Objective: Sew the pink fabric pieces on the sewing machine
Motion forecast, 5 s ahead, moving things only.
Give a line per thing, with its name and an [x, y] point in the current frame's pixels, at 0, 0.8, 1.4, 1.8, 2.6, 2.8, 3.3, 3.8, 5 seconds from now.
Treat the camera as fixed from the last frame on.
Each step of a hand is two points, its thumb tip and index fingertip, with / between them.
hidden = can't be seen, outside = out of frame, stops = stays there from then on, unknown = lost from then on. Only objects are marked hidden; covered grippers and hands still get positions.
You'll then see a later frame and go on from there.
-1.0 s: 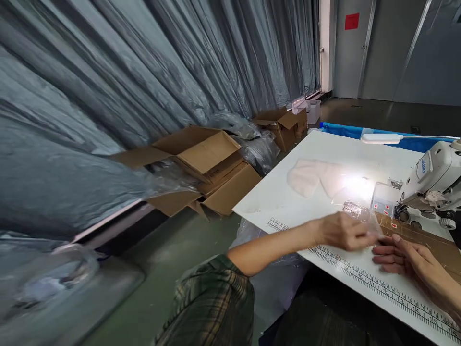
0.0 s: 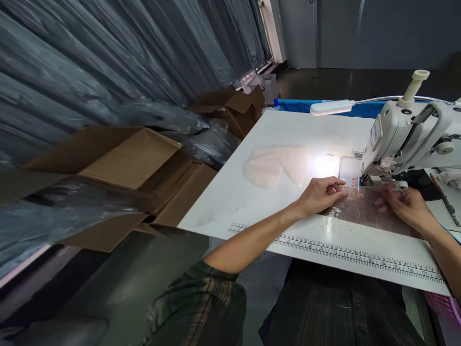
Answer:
sheer pink fabric piece: [366, 208] [361, 206] [392, 285] [374, 209] [345, 204] [344, 202] stops
left hand: [346, 194]/[346, 187] [341, 173]/[332, 180] [367, 253]/[356, 237] [353, 213]/[358, 205] [341, 204]/[338, 185] [340, 199]/[335, 181] [337, 192]/[332, 175] [337, 193]/[333, 177] [335, 197]/[333, 177]
right hand: [372, 187]/[377, 195] [383, 183]/[384, 196] [423, 254]/[412, 262] unknown

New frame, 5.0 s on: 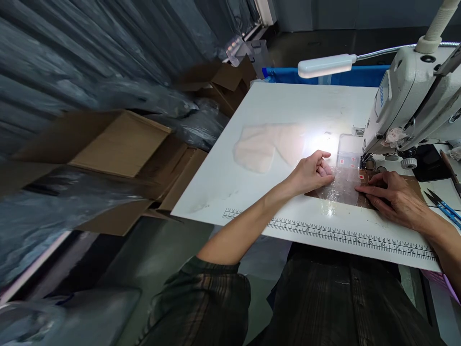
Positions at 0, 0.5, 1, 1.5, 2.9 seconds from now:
left hand: [333, 179]/[332, 157] [350, 177]/[350, 179] [356, 176]/[360, 164] [355, 178]/[360, 163] [353, 190]/[355, 179]
right hand: [368, 194]/[354, 190] [367, 195]/[354, 189] [368, 188]/[356, 180] stops

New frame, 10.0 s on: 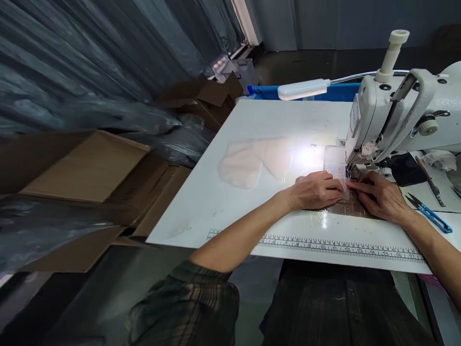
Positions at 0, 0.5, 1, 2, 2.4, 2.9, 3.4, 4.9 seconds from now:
sheer pink fabric piece: [339, 174] [334, 167] [333, 162] [332, 157] [332, 157] [325, 152] [311, 134] [306, 134]
left hand: [339, 195]/[338, 199] [337, 200]/[339, 199] [339, 197]/[340, 187] [341, 193]/[341, 176] [340, 184]/[343, 173] [340, 136]/[333, 146] [321, 130]/[323, 120] [271, 158]/[269, 164]
right hand: [358, 191]/[346, 184] [354, 192]/[345, 186] [354, 192]/[346, 182] [368, 171]/[362, 180] [366, 187]/[361, 184] [364, 187]/[359, 187] [365, 187]/[358, 178] [365, 190]/[361, 181]

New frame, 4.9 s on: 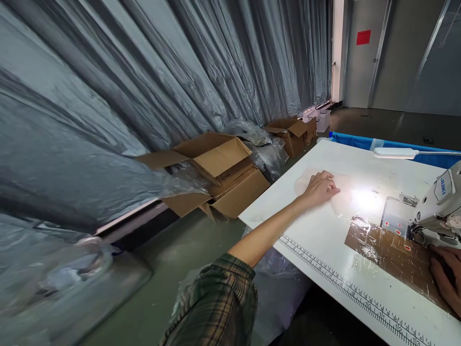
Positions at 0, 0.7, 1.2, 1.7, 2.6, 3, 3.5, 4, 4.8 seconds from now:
sheer pink fabric piece: [333, 191] [394, 249] [381, 248] [381, 248] [414, 275] [406, 262] [412, 254] [411, 254] [414, 261]
sheer pink fabric piece: hidden hidden [354, 196] [323, 189] [327, 189] stops
left hand: [338, 190]/[334, 195] [381, 231]/[379, 225] [353, 190]/[353, 182] [317, 175]/[316, 169] [407, 260]/[405, 257] [397, 241]/[394, 235] [398, 213]/[383, 214] [393, 211]/[377, 211] [390, 231]/[388, 224]
right hand: [431, 261]/[425, 248] [434, 259]/[421, 247] [419, 290]/[403, 271] [420, 295]/[405, 282] [441, 294]/[437, 286] [422, 252]/[421, 254] [435, 242]/[425, 256] unknown

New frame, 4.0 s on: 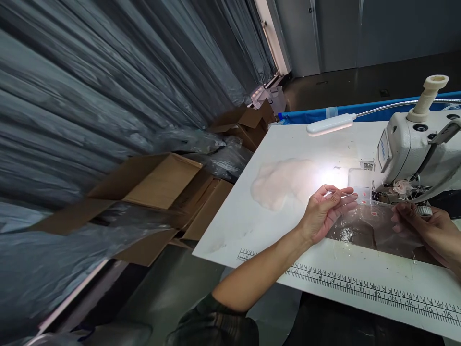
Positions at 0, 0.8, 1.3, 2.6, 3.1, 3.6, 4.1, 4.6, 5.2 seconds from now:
sheer pink fabric piece: [376, 227] [381, 230] [377, 227] [363, 218] stops
left hand: [349, 191]/[337, 193] [354, 210]/[351, 202] [364, 222]/[355, 223] [357, 219]/[350, 201] [357, 221]/[351, 202] [361, 214]/[353, 204] [370, 219]/[369, 212] [368, 215]/[375, 199] [367, 215]/[376, 199]

